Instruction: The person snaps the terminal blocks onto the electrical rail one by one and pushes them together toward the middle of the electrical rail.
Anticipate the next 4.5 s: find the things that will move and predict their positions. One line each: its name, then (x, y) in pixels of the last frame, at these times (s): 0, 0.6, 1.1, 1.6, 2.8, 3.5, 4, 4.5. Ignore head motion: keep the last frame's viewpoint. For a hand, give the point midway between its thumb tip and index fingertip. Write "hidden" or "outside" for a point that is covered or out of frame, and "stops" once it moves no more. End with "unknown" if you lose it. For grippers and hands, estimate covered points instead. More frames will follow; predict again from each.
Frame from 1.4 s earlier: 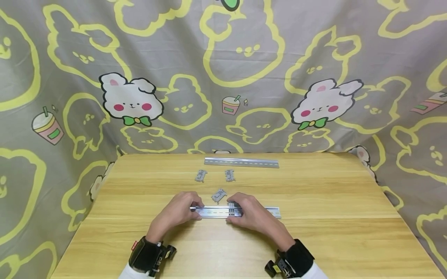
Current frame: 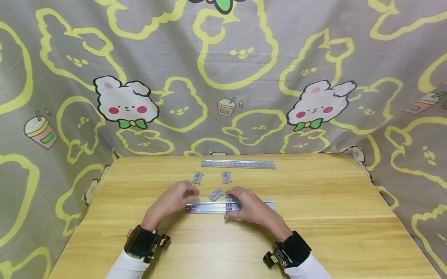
slotted silver metal rail: (238, 164) (238, 164) (235, 161) (236, 160) (227, 226) (232, 238) stops
left hand: (198, 197) (201, 167) (209, 163) (208, 164) (190, 235) (196, 244) stops
right hand: (225, 206) (257, 167) (266, 166) (267, 167) (269, 229) (270, 241) (256, 205) (227, 178)

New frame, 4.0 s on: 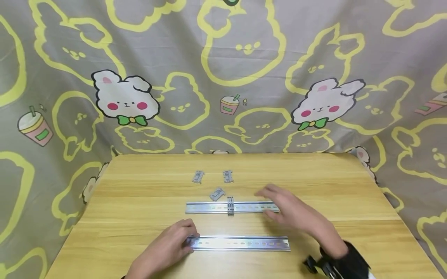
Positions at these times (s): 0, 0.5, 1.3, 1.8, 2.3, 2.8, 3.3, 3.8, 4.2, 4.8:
gray terminal block: (228, 177) (228, 177) (227, 177) (235, 175) (263, 191) (284, 224) (287, 231) stops
right hand: (259, 207) (229, 178) (224, 181) (231, 177) (261, 193) (285, 224) (288, 234) (288, 238) stops

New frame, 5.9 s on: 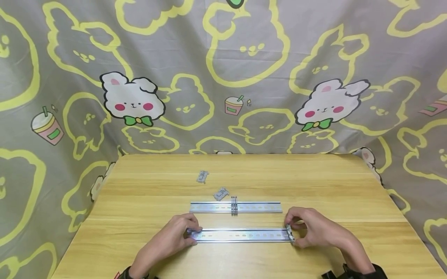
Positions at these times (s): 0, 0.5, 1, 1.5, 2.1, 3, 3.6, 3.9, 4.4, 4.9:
gray terminal block: (290, 233) (291, 234) (280, 235) (269, 235) (254, 234) (238, 234) (233, 235) stops
right hand: (292, 238) (293, 239) (283, 238) (270, 239) (255, 239) (237, 237) (234, 238) (234, 237) (236, 235) (224, 194)

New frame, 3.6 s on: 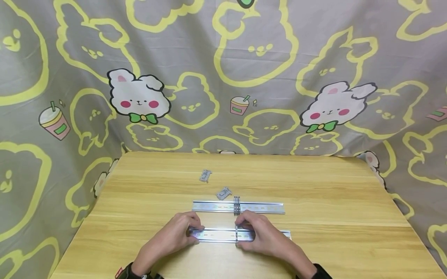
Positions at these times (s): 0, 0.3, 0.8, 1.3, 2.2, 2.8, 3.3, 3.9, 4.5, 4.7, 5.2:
gray terminal block: (224, 193) (224, 193) (224, 193) (224, 193) hidden hidden (240, 179) (264, 199) (281, 213) (285, 221) (294, 232)
right hand: (237, 238) (237, 237) (239, 235) (228, 194) (219, 197) (223, 187) (238, 180) (262, 201) (280, 214) (286, 222) (296, 234)

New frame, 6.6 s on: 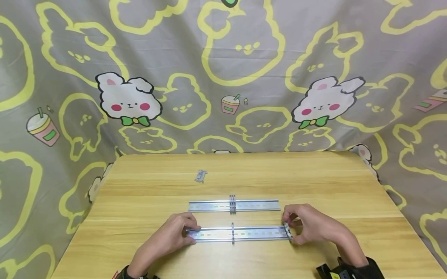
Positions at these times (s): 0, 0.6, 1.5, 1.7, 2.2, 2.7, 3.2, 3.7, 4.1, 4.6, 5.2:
gray terminal block: (288, 231) (287, 232) (287, 232) (288, 233) (289, 233) (282, 233) (268, 233) (258, 234) (250, 234) (243, 234) (237, 234)
right hand: (290, 236) (290, 237) (291, 237) (292, 237) (291, 237) (285, 238) (271, 238) (259, 238) (250, 238) (242, 237) (236, 238)

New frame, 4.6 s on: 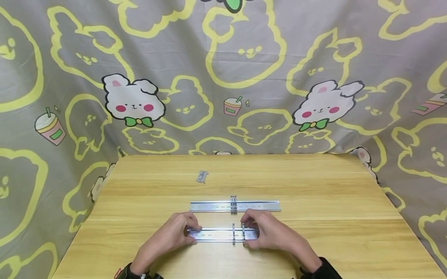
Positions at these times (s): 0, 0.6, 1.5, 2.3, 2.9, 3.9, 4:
right hand: (243, 237) (238, 238) (237, 237) (219, 179) (202, 174) (201, 181) (202, 181)

